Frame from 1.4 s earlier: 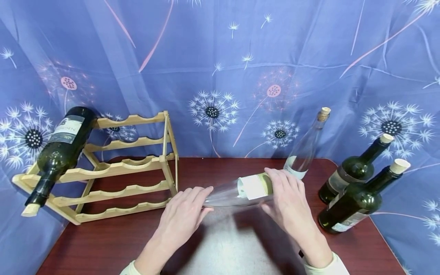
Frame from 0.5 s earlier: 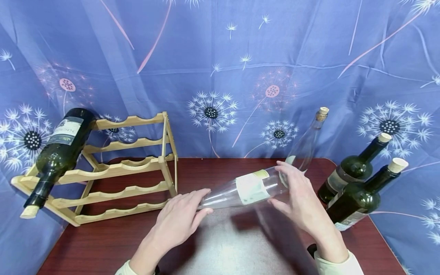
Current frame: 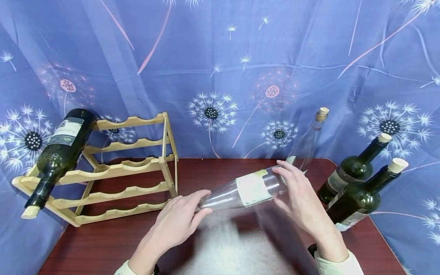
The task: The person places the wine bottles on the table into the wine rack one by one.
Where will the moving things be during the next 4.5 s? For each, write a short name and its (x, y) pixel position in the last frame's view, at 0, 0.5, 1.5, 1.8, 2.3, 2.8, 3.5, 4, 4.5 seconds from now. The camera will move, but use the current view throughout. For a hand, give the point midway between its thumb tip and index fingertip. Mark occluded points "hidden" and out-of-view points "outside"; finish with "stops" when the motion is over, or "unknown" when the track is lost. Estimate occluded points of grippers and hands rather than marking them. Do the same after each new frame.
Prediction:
left hand: (212, 202) (212, 200) (210, 197) (209, 197) (205, 193) (201, 192) (204, 195) (208, 195) (208, 198)
right hand: (276, 183) (276, 183) (268, 193) (268, 196) (267, 197) (268, 190) (269, 189) stops

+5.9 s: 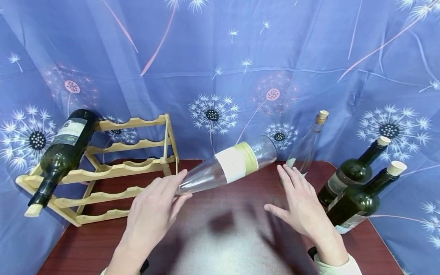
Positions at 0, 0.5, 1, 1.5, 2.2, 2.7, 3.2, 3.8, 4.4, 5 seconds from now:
clear wine bottle with white and yellow label: (214, 171) (184, 147) (144, 129) (110, 124) (100, 132) (99, 137) (100, 139) (102, 141) (105, 146) (105, 147)
left hand: (191, 184) (160, 167) (123, 152) (94, 146) (85, 152) (88, 157) (90, 158) (93, 164) (98, 168) (99, 169)

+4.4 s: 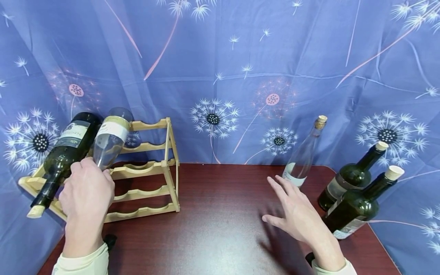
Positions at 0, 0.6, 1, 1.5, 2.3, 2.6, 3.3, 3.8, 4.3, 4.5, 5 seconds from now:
left hand: (100, 170) (101, 171) (100, 171) (99, 166) (139, 150) (168, 160) (210, 188) (220, 200) (219, 204) stops

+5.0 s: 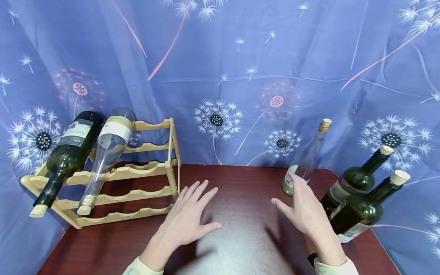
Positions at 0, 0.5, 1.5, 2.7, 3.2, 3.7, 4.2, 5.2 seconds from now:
clear wine bottle with white and yellow label: (305, 160) (305, 160) (305, 160) (298, 161) (290, 162) (280, 170) (271, 185) (265, 200)
right hand: (283, 185) (302, 172) (304, 170) (298, 173) (291, 175) (283, 184) (278, 196) (275, 207)

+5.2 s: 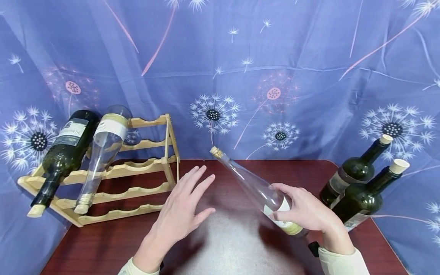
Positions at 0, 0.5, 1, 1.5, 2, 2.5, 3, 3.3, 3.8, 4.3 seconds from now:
clear wine bottle with white and yellow label: (263, 195) (255, 205) (250, 210) (246, 211) (245, 213) (245, 211) (243, 203) (241, 196) (237, 186) (233, 175)
left hand: (216, 194) (224, 201) (226, 204) (225, 205) (225, 207) (225, 206) (221, 199) (217, 195) (212, 189) (205, 183)
right hand: (273, 202) (270, 211) (266, 213) (262, 213) (263, 215) (264, 212) (262, 203) (266, 195) (279, 182) (282, 180)

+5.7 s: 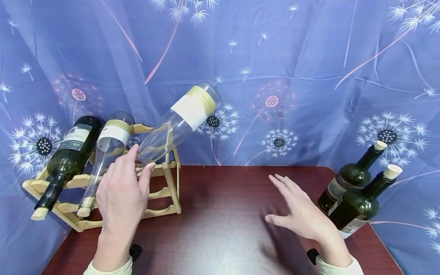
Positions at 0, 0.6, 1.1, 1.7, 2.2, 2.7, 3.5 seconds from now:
clear wine bottle with white and yellow label: (172, 130) (150, 126) (144, 131) (142, 131) (137, 132) (138, 134) (143, 136)
left hand: (147, 154) (131, 151) (128, 153) (131, 159) (127, 158) (129, 158) (135, 159)

